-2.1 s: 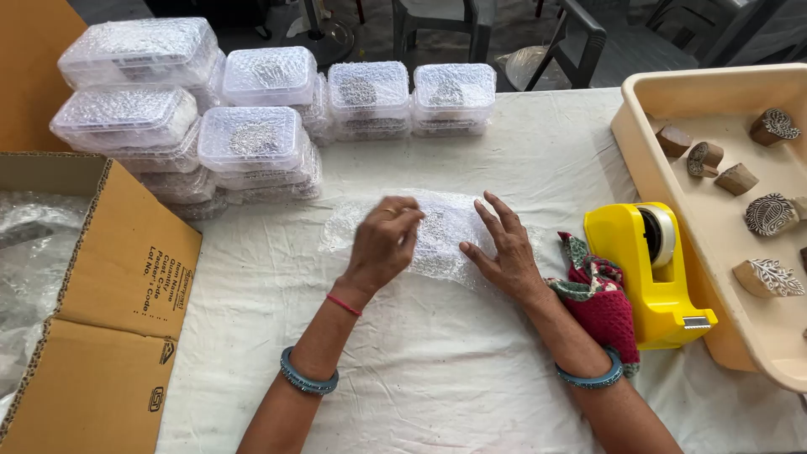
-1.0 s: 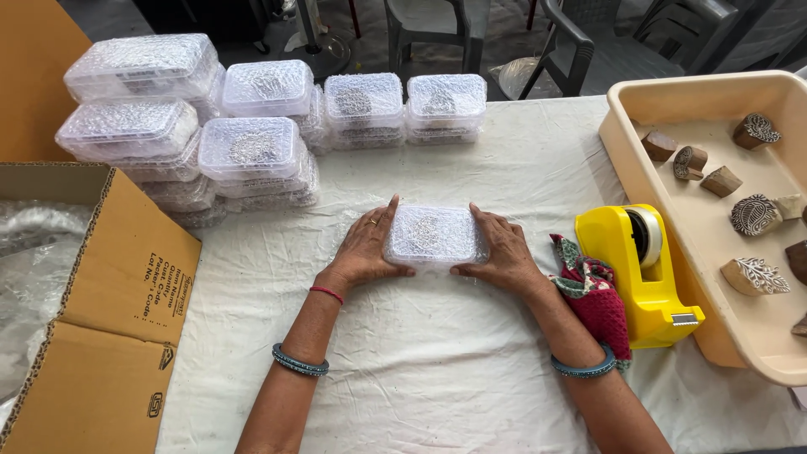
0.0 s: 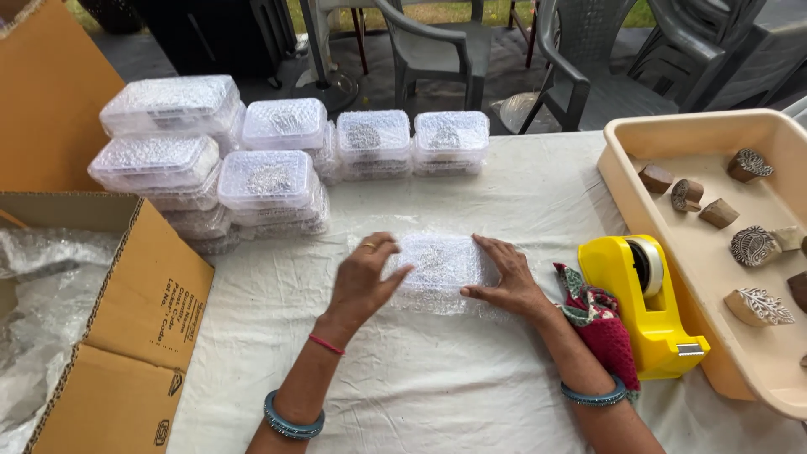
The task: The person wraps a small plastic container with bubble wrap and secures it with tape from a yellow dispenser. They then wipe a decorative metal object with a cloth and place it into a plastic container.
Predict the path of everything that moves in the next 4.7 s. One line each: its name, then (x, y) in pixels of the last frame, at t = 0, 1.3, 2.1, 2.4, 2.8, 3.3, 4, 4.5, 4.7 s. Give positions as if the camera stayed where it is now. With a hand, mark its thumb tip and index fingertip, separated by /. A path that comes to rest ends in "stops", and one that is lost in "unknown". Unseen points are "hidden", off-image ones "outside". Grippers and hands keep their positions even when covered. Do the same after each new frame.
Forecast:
small clear plastic container: (438, 265) (450, 278) (447, 272) stops
bubble wrap sheet: (436, 271) (450, 284) (446, 287) (440, 294) (441, 285) (439, 282) (438, 277) (435, 274) (435, 271)
left hand: (413, 270)/(398, 254) (391, 248)/(396, 256) (418, 319)/(409, 279) (431, 327)/(430, 302) (431, 290)/(419, 291) (431, 284)/(420, 282) (451, 337)/(452, 296) (457, 328)/(455, 289) (455, 328)/(453, 289)
right hand: (462, 295)/(477, 237) (498, 255)/(493, 263) (519, 271)/(508, 257) (481, 322)/(480, 286) (478, 288)/(485, 285) (464, 294)/(468, 289) (461, 286)/(468, 283) (480, 248)/(485, 237) (459, 246)/(458, 221)

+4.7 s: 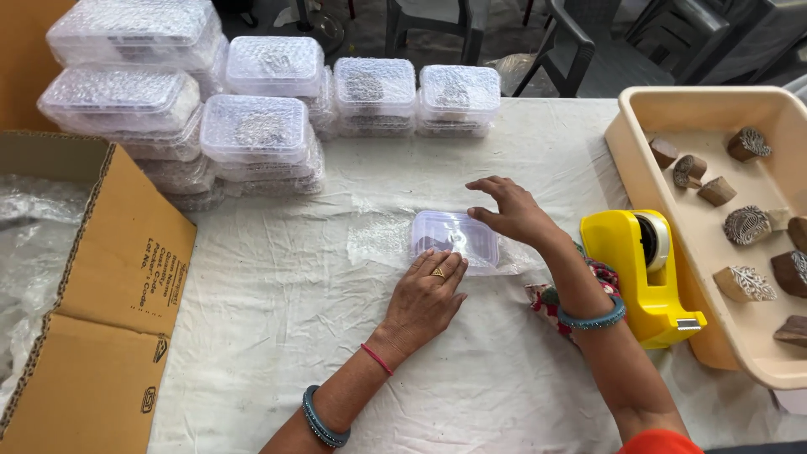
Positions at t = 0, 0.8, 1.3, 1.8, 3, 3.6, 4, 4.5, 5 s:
bubble wrap sheet: (444, 238) (451, 247) (455, 244) (466, 245) (461, 248) (461, 246) (461, 243) (447, 241) (445, 241)
strip of clear tape: hidden hidden hidden hidden (687, 293) (689, 340) (681, 334) (458, 265) (453, 242)
left hand: (464, 298)/(464, 259) (462, 270)/(464, 203) (460, 277)/(453, 220) (458, 269)/(453, 223) (457, 276)/(457, 228) (458, 272)/(454, 227) (459, 264)/(452, 220) stops
right hand: (469, 214)/(469, 187) (477, 231)/(466, 215) (480, 235)/(469, 218) (560, 262)/(558, 244) (703, 316)/(705, 319) (686, 343)/(685, 347) (680, 346)/(682, 347) (460, 269)/(466, 264) (462, 251)/(471, 249)

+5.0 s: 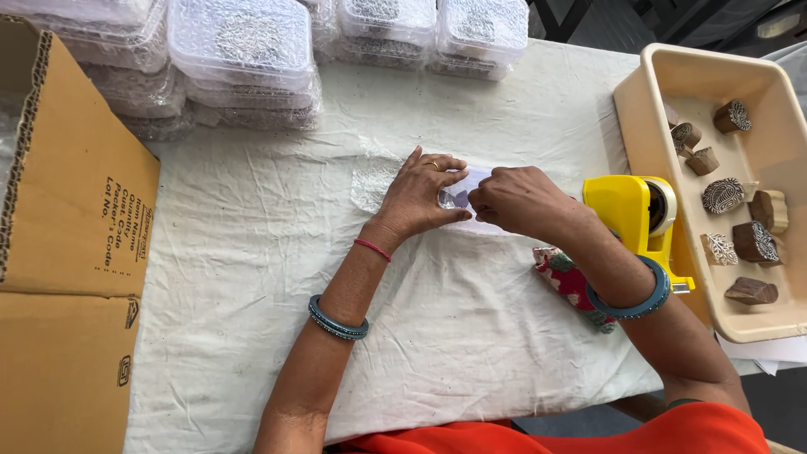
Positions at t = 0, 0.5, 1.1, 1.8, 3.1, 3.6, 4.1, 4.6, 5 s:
bubble wrap sheet: (459, 198) (456, 202) (463, 199) (468, 197) (467, 200) (475, 205) stops
strip of clear tape: (468, 201) (455, 188) hidden hidden hidden hidden hidden hidden hidden
strip of clear tape: hidden hidden hidden hidden hidden hidden (682, 293) (685, 318) (676, 305)
left hand: (472, 225)/(467, 176) (473, 233)/(469, 180) (473, 226)/(467, 169) (476, 227)/(465, 144) (474, 226)/(463, 167) (473, 229)/(467, 172) (474, 232)/(466, 172) (473, 231)/(466, 172) (472, 226)/(459, 168)
right hand: (478, 211)/(486, 210) (472, 217)/(482, 205) (509, 134)/(534, 138) (497, 173)/(503, 147) (540, 206)/(537, 185) (700, 286)/(692, 286) (688, 285)/(685, 289) (697, 320)/(688, 324) (679, 312)/(674, 315)

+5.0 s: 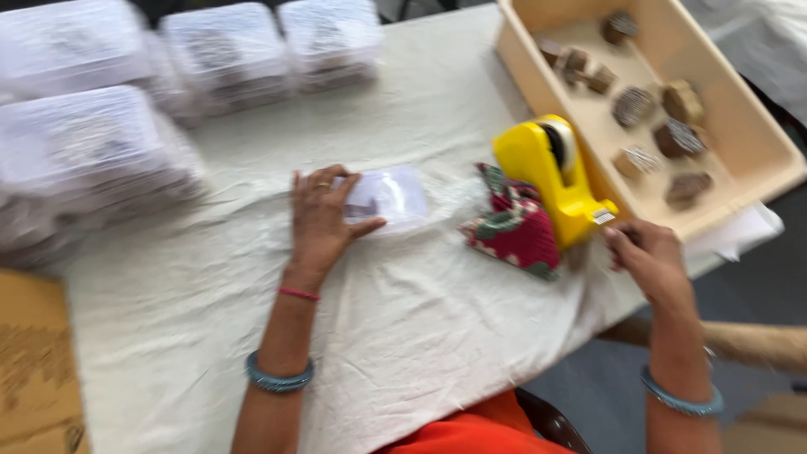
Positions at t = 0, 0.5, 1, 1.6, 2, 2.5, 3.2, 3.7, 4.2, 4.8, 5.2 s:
strip of clear tape: (605, 227) (471, 177) (372, 172) (374, 175) hidden hidden hidden hidden hidden hidden hidden
right hand: (609, 233)/(607, 236) (479, 180)/(491, 203) (371, 162)/(385, 171) (372, 168)/(386, 170) (415, 162)/(425, 163) (457, 172)/(470, 131) (432, 169)/(421, 129) (444, 188)/(440, 179) (444, 218)/(442, 197) (460, 181)/(469, 171) (438, 164)/(439, 158)

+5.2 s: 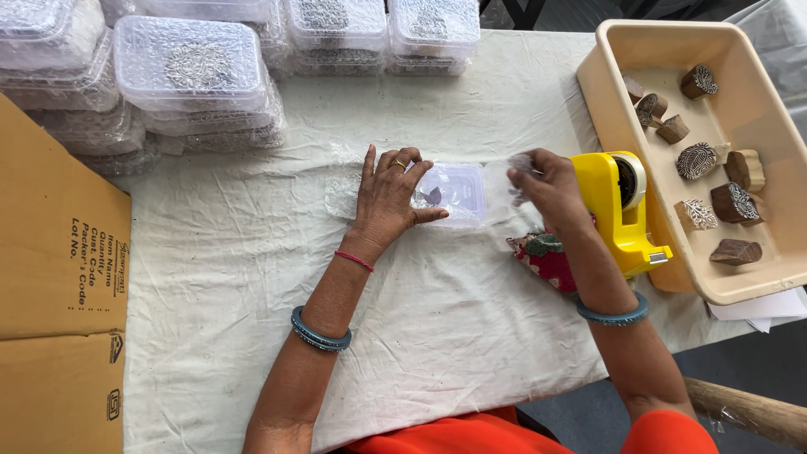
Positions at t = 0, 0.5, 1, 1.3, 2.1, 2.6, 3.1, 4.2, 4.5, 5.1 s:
right hand: (510, 171)/(511, 166) (485, 167)/(482, 148) (489, 241)/(490, 222) (493, 223)/(497, 223) (483, 231)/(487, 222) (493, 204)/(498, 201) (507, 234)/(503, 228) (488, 212)/(482, 180) (487, 212)/(484, 193) (490, 195)/(495, 198)

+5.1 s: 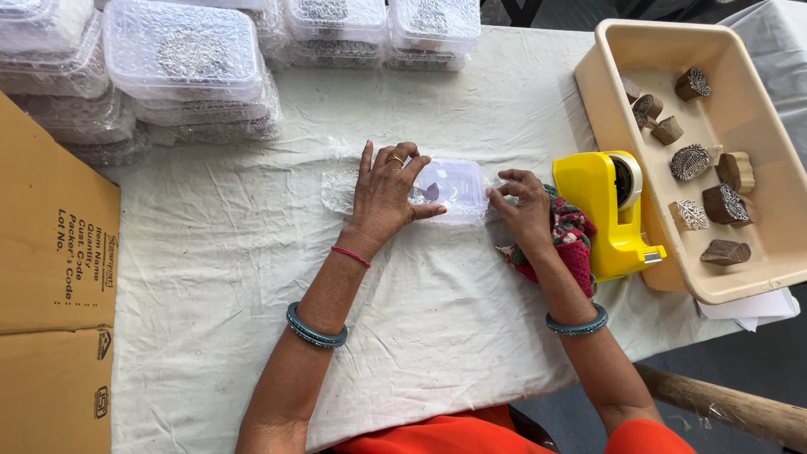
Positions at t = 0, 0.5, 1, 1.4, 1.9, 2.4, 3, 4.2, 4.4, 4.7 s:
left hand: (448, 222)/(427, 160) (447, 220)/(426, 160) (447, 219)/(425, 162) (444, 220)/(422, 161) (443, 221)/(422, 163) (441, 215)/(438, 162) (441, 212)/(427, 183) stops
right hand: (489, 193)/(494, 196) (486, 194)/(514, 184) (479, 173)/(493, 165) (448, 175)/(450, 170) (450, 187)/(444, 170) (441, 188)/(441, 173) (452, 184)/(442, 168) (457, 206)/(450, 188) (449, 192)/(452, 188) (449, 195)/(452, 191)

